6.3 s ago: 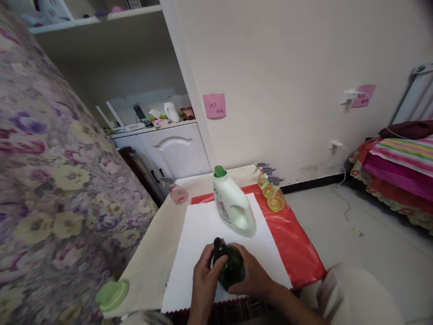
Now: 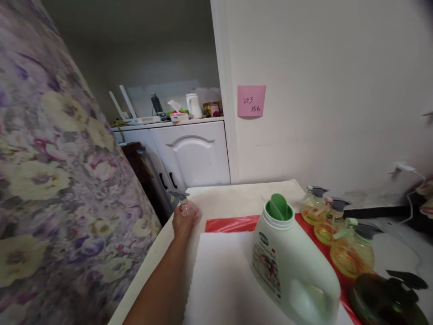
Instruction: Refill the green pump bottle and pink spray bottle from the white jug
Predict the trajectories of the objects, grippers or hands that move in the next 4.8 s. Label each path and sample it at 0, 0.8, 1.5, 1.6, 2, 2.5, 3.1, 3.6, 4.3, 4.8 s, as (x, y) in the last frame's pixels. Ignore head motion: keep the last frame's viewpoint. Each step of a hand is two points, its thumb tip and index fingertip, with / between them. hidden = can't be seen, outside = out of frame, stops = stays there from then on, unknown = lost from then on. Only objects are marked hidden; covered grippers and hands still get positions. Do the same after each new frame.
pink translucent spray bottle: (189, 212) outside hidden hidden hidden hidden hidden hidden outside outside
grey and green trigger spray head: (179, 196) outside outside outside outside outside outside outside (187, 303) (200, 295)
left hand: (198, 210)/(185, 207) outside outside outside unknown

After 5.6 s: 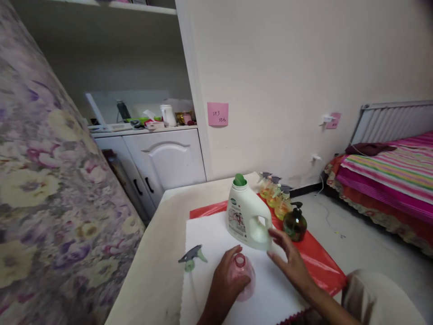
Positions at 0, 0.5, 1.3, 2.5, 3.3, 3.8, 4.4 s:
pink translucent spray bottle: (242, 277) (242, 278) (239, 291) (237, 304) stops
white jug with green spout: (248, 215) (248, 217) (262, 222) (329, 291) (326, 289) stops
left hand: (247, 278)/(241, 249) (247, 271)/(246, 251) (244, 275)/(247, 264) (245, 282)/(246, 270) stops
right hand: (270, 252)/(271, 232) (255, 218)/(257, 214) (268, 215)/(274, 215) (324, 301)/(297, 257) (316, 302)/(284, 259) (314, 297)/(289, 259) (313, 296)/(291, 264)

